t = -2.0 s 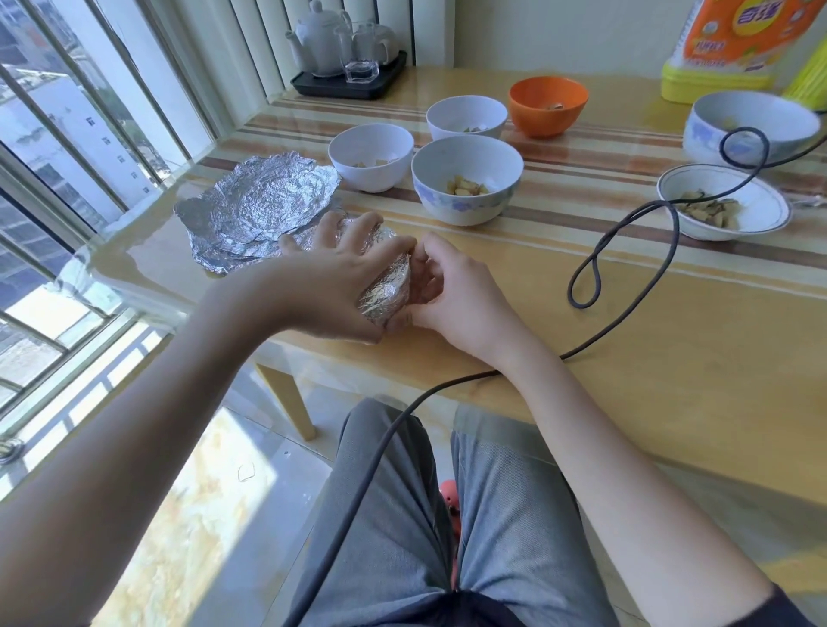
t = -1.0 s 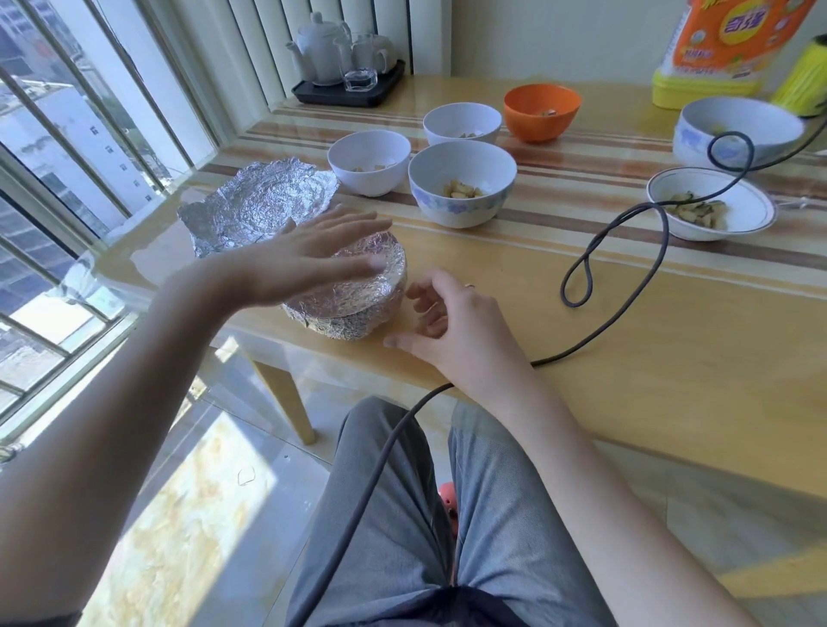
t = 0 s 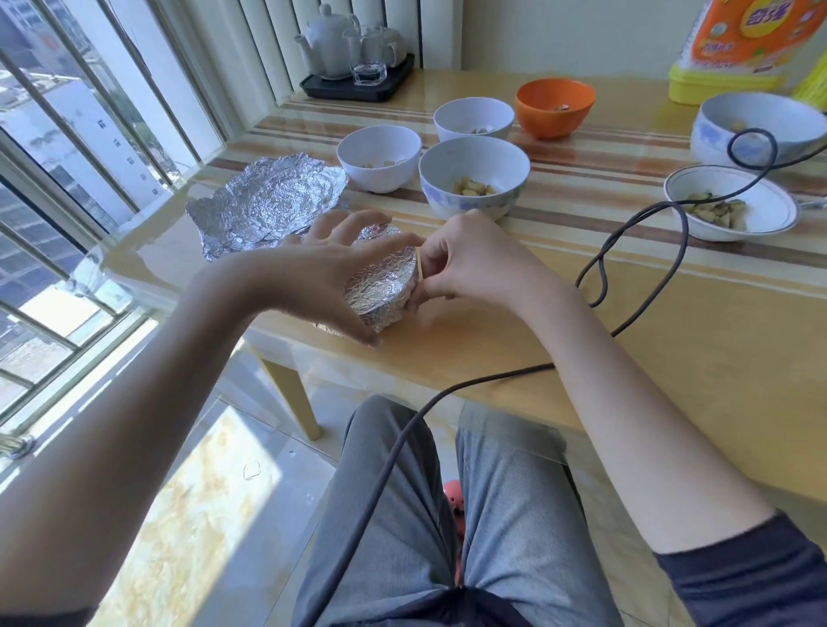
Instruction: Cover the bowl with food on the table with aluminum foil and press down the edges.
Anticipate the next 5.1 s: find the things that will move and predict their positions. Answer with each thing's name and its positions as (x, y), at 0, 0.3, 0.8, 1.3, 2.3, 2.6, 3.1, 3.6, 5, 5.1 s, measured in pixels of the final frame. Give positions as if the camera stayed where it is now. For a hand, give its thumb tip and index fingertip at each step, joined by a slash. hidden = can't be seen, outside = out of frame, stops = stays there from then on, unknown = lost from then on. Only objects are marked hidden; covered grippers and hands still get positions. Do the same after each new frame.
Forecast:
foil-covered bowl: (364, 278) (363, 277) (368, 280) (369, 279) (359, 279) (355, 278) (360, 278) (372, 272) outside outside
left hand: (379, 352)/(427, 235) (379, 353)/(426, 235) (429, 346)/(421, 211) (355, 345)/(433, 231) (276, 222)/(339, 229) (273, 231)/(345, 234) (275, 249)/(331, 252) (286, 262)/(354, 247) outside outside
right hand: (405, 309)/(438, 292) (400, 309)/(430, 299) (447, 301)/(451, 301) (385, 330)/(431, 303) (408, 207)/(385, 214) (417, 198)/(388, 215) (439, 228)/(375, 244) (452, 232)/(396, 241) outside outside

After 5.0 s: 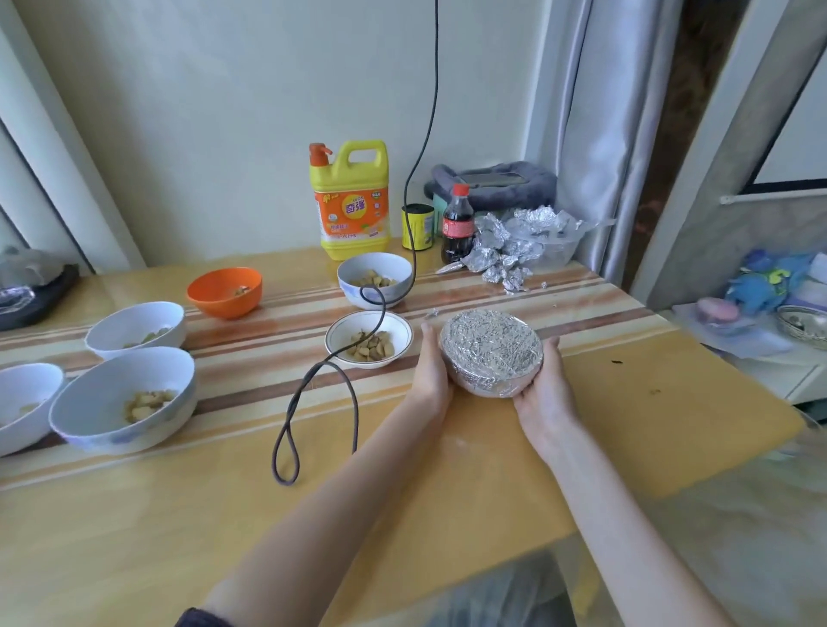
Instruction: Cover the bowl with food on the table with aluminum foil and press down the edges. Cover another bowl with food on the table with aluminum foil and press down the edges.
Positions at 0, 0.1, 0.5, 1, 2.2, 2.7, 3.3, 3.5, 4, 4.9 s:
white bowl with blue pattern: (125, 399) (125, 399) (125, 399) (125, 399) (41, 467) outside outside hidden hidden hidden
crinkled aluminum foil sheet: outside outside outside outside outside outside (80, 440) (149, 435) (151, 427) (144, 429)
left hand: (423, 323)/(467, 329) (421, 321)/(468, 330) (401, 338)/(435, 353) (371, 392)/(377, 394) outside outside outside (32, 430)/(1, 450) (22, 429)/(14, 445) outside
right hand: (547, 333)/(509, 334) (546, 335)/(510, 334) (560, 364)/(524, 362) (431, 422)/(425, 405) (158, 409)/(146, 407) (195, 379)/(183, 373) (72, 370)/(101, 350) (148, 379)/(168, 346) (188, 362)/(176, 367) (192, 349)/(175, 366)

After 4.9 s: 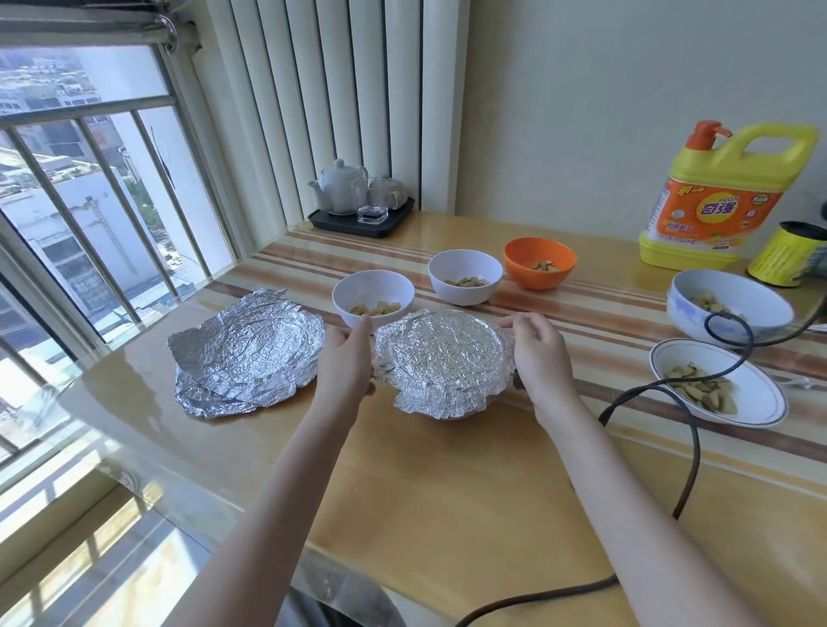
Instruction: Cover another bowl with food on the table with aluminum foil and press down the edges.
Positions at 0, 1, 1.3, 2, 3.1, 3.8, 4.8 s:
white bowl with blue pattern: hidden (449, 381) (449, 378) (447, 377) (461, 396) (454, 399) (444, 407)
crinkled aluminum foil sheet: (443, 359) (451, 365) (451, 362) (446, 361) (463, 379) (452, 384) (440, 395)
left hand: (365, 318)/(368, 334) (457, 342)/(433, 303) (441, 314)/(425, 293) (419, 308)/(426, 328) (416, 313)/(433, 334) (435, 311)/(451, 320) (421, 312)/(437, 315)
right hand: (522, 313)/(500, 322) (465, 310)/(455, 313) (481, 296)/(468, 312) (498, 324)/(493, 356) (495, 322)/(481, 353) (503, 340)/(490, 333) (499, 349)/(510, 333)

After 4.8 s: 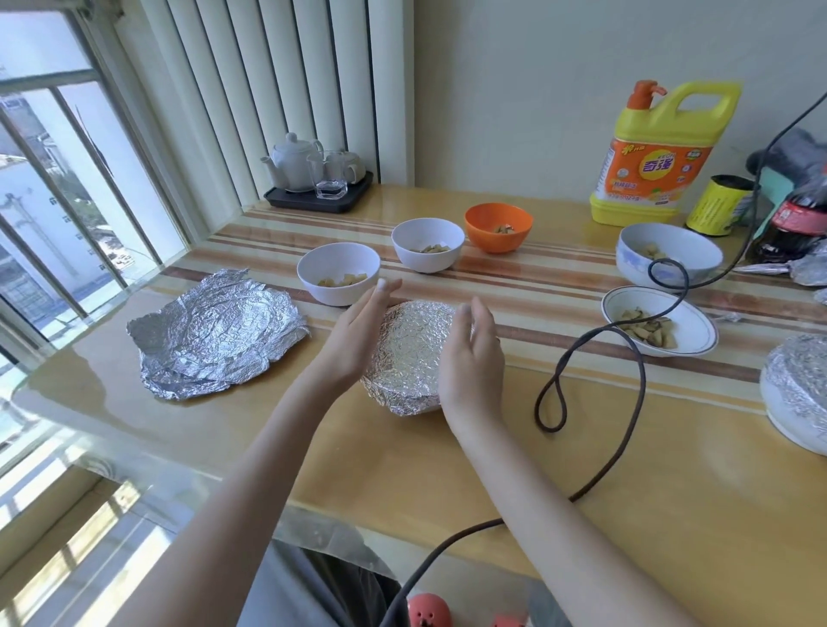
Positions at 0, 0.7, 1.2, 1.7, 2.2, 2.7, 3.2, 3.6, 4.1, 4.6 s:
left hand: (387, 275)/(403, 280) (336, 293)/(351, 281) (369, 290)/(393, 292) (356, 271)/(388, 277) (352, 273)/(406, 295) (337, 297)/(399, 309) (310, 310)/(349, 304) (369, 275)/(414, 295) (380, 270)/(403, 283) (398, 270)/(428, 308)
right hand: (464, 305)/(474, 290) (521, 289)/(487, 291) (469, 311)/(440, 325) (454, 278)/(436, 299) (472, 275)/(442, 310) (482, 308)/(454, 303) (517, 281)/(485, 280) (489, 315)/(477, 297) (484, 279)/(466, 314) (454, 277)/(440, 319)

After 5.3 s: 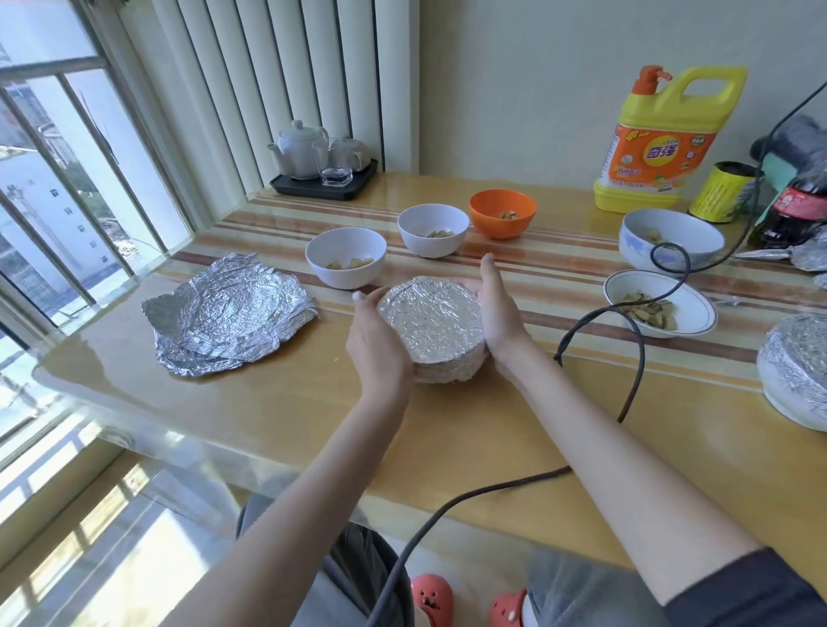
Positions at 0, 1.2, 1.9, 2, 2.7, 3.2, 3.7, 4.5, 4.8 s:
left hand: (351, 293)/(391, 285) (369, 259)/(410, 273) (396, 246)/(434, 282) (391, 248)/(436, 286) (377, 253)/(428, 289) (331, 264)/(364, 271) (354, 274)/(404, 294) (354, 276)/(394, 297) (442, 375)/(441, 261)
right hand: (480, 250)/(435, 286) (500, 279)/(446, 281) (487, 269)/(441, 287) (491, 267)/(445, 286) (506, 281)/(461, 294) (528, 285)/(480, 285) (505, 263)/(444, 272) (522, 270)/(465, 275) (491, 356)/(506, 342)

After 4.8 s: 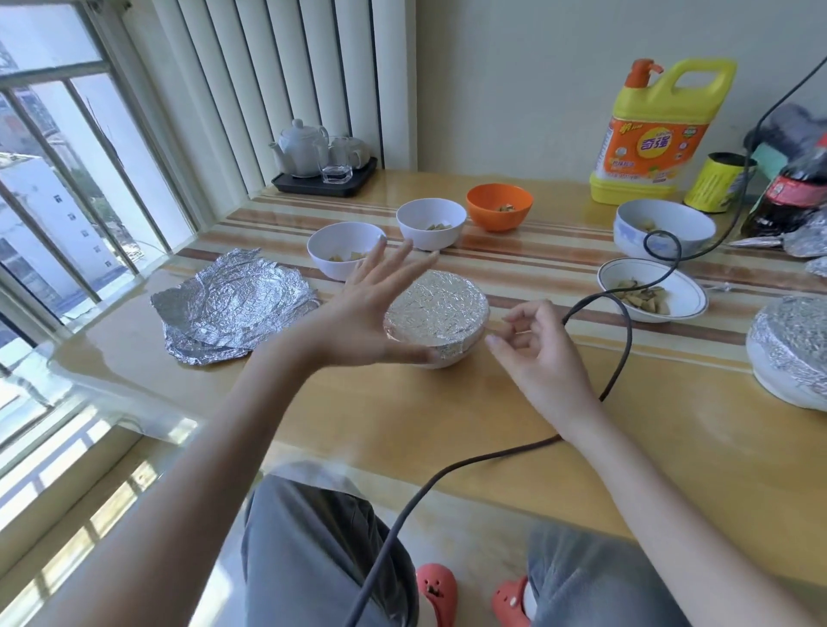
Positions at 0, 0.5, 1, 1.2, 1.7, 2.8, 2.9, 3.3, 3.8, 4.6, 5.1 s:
white bowl with blue pattern: (435, 322) (436, 325) (438, 325) (438, 325) (433, 324) (418, 324) stops
left hand: (439, 356)/(438, 249) (461, 361)/(488, 279) (465, 371)/(489, 278) (464, 369)/(487, 279) (509, 350)/(450, 259) (418, 380)/(477, 280) (435, 371)/(472, 276) (497, 296)/(449, 237) (423, 373)/(484, 288) (421, 374)/(484, 293) (427, 370)/(477, 289)
right hand: (487, 340)/(501, 326) (464, 350)/(492, 342) (472, 346)/(494, 334) (472, 344)/(493, 336) (500, 326)/(492, 313) (434, 366)/(471, 356) (444, 363)/(475, 353) (448, 378)/(485, 337) (444, 353)/(477, 333) (465, 338)/(495, 302) (460, 329)/(485, 303)

